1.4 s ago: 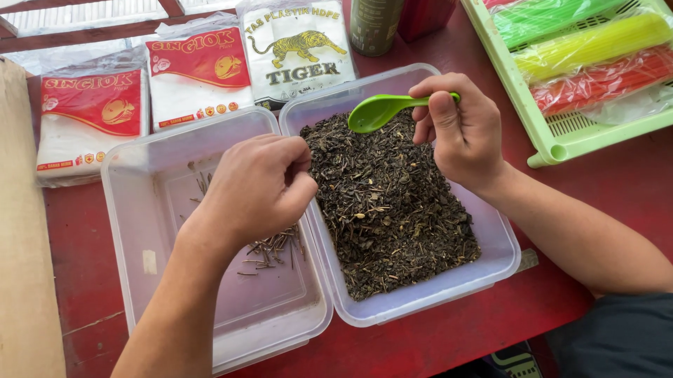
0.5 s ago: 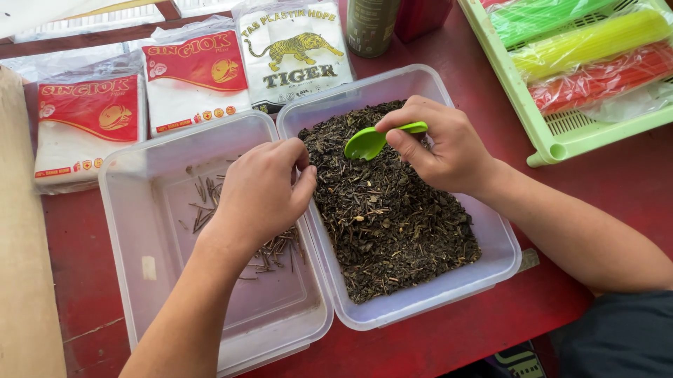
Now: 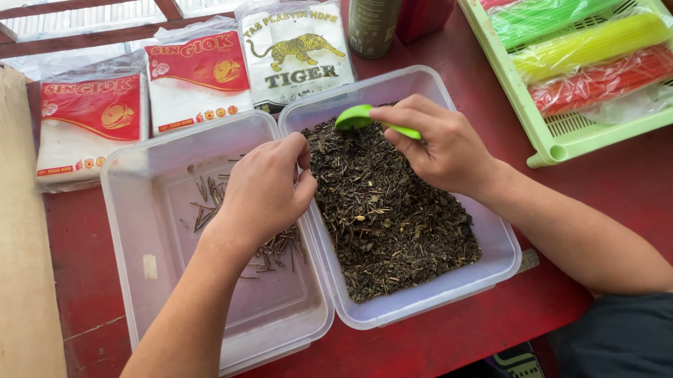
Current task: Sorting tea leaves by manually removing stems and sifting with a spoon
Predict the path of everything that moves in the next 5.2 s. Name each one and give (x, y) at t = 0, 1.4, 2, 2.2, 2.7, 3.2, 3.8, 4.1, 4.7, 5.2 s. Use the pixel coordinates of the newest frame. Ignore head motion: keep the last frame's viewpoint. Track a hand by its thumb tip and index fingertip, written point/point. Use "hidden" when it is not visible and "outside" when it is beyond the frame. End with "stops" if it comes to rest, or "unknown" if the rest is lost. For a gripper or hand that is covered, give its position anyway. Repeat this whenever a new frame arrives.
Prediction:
green plastic spoon: (371, 119) (390, 131) (408, 113) (420, 120) (414, 136) (417, 158) (429, 209) (392, 159) (418, 180) (398, 197)
left hand: (305, 175)/(302, 166) (304, 176)/(300, 170) (303, 176)/(301, 170) (304, 175)/(301, 168) (304, 175)/(300, 167) (302, 176)/(297, 169) (302, 175)/(298, 169) (304, 176)/(300, 167) (301, 176)/(303, 169) (342, 191)/(344, 187)
right hand: (386, 126)/(373, 112) (395, 130)/(389, 130) (417, 119)/(412, 110) (417, 103)/(422, 107) (410, 105)/(411, 114) (404, 146)/(413, 155) (401, 186)/(430, 198) (389, 108)/(391, 142) (410, 149)/(420, 167) (391, 167)/(400, 185)

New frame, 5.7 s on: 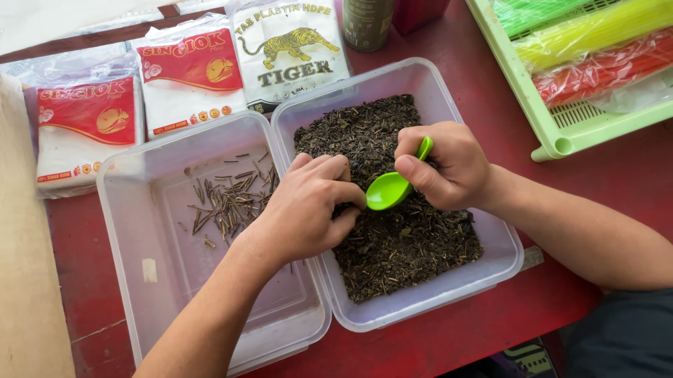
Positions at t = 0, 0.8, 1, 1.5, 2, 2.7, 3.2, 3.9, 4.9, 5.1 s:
green plastic spoon: (399, 180) (411, 164) (412, 160) (387, 129) (382, 138) (390, 141) (394, 136) (397, 129) (392, 138) (391, 139)
left hand: (355, 214)/(356, 211) (361, 199)/(363, 194) (352, 167)/(350, 171) (321, 144)/(327, 154) (323, 145)/(330, 154) (337, 151)/(341, 164) (342, 157)/(347, 167) (339, 162)/(346, 166) (349, 160)/(338, 165) (349, 156)/(337, 167)
right hand: (398, 153)/(404, 175) (424, 142)/(418, 162) (432, 137)/(422, 155) (416, 115)/(401, 114) (406, 118)/(389, 123) (414, 107)/(398, 122) (418, 106)/(402, 118) (424, 95)/(407, 111) (418, 109)/(404, 121) (419, 109)/(403, 121)

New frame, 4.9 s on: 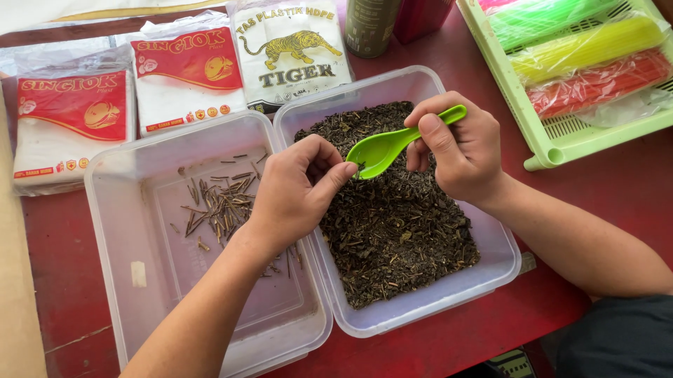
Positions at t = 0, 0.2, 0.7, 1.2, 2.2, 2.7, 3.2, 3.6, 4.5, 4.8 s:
green plastic spoon: (397, 142) (397, 143) (395, 139) (397, 139) (400, 141) (409, 135) (410, 139) (411, 138) (405, 148) (404, 146)
left hand: (354, 162)/(342, 167) (355, 159)/(340, 169) (328, 148)/(330, 161) (240, 211)/(210, 233) (344, 172)/(345, 176) (354, 178)/(343, 177) (348, 167)/(348, 173) (344, 159)/(352, 160) (343, 173)/(341, 178) (343, 175)/(339, 183)
right hand: (425, 114)/(409, 125) (426, 114)/(409, 126) (425, 110)/(409, 121) (423, 110)/(412, 121) (431, 119)/(415, 127) (444, 120)/(426, 123) (444, 119)/(426, 125) (447, 120)/(429, 126) (438, 146)/(421, 144) (432, 144)/(418, 142)

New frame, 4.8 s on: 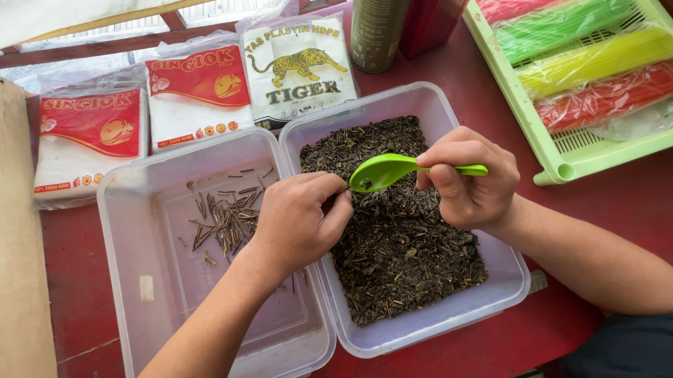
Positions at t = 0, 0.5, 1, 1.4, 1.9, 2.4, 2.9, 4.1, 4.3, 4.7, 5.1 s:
green plastic spoon: (406, 167) (404, 165) (404, 164) (401, 157) (410, 140) (405, 149) (405, 152) (417, 140) (409, 131) (395, 126) (387, 142)
left hand: (346, 194)/(343, 201) (346, 194)/(344, 202) (345, 196)/(346, 203) (353, 198)/(351, 206) (296, 218)/(287, 235) (288, 223)/(276, 218) (355, 267)/(354, 260) (352, 185)/(356, 177) (335, 171)/(344, 169) (328, 162)/(337, 172) (334, 164)/(330, 180)
right hand: (433, 166)/(420, 162) (429, 164)/(416, 160) (425, 162)/(416, 159) (424, 156)/(415, 153) (450, 144)/(427, 138) (444, 150)/(419, 141) (441, 151)/(420, 143) (451, 151)/(429, 139) (438, 136)/(420, 130) (403, 133)/(392, 119) (398, 141)/(384, 136)

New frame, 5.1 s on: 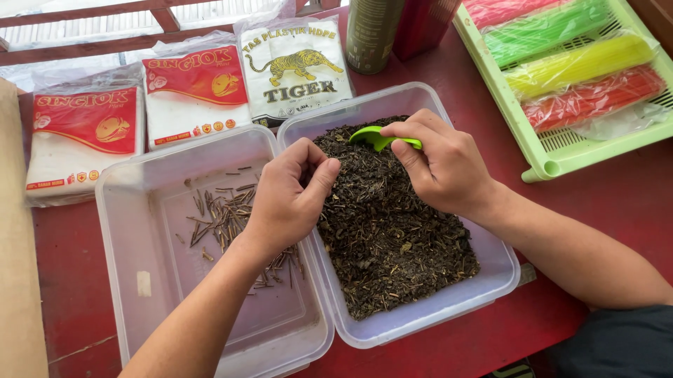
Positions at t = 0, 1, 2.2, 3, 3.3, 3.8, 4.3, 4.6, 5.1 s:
green plastic spoon: (383, 138) (390, 131) (377, 137) (402, 162) (395, 195) (399, 184) (398, 194) (392, 193) (388, 192)
left hand: (332, 158)/(328, 174) (323, 164)/(334, 146) (330, 160)/(334, 160) (338, 169)/(337, 169) (336, 165)/(340, 166) (341, 172)/(339, 166) (346, 183)/(348, 182) (344, 202)/(349, 205) (350, 226)/(349, 229)
right hand: (393, 136)/(380, 131) (418, 141)/(401, 125) (390, 138)/(377, 127) (425, 168)/(411, 159) (418, 198)/(401, 195) (421, 191)/(405, 185) (418, 206)/(399, 200) (407, 187)/(395, 188) (397, 159)/(386, 169)

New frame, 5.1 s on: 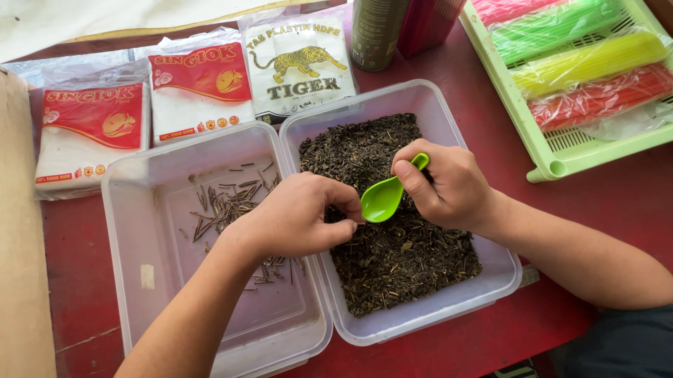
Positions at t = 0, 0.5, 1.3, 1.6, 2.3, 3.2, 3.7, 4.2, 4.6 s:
green plastic spoon: (391, 191) (390, 195) (402, 173) (409, 164) (412, 155) (410, 158) (405, 161) stops
left hand: (353, 224)/(351, 228) (351, 228)/(352, 230) (354, 198)/(353, 204) (360, 201)/(355, 203) (353, 194)/(354, 195) (285, 199)/(270, 208) (347, 166)/(343, 189) (368, 186)/(347, 194) (352, 181)/(352, 187)
right hand: (401, 158)/(389, 167) (398, 167)/(392, 174) (425, 132)/(413, 150) (438, 126)/(420, 142) (445, 118)/(428, 132) (438, 122)/(427, 135) (430, 127)/(418, 141) (429, 132)/(417, 145) (434, 137)/(422, 147)

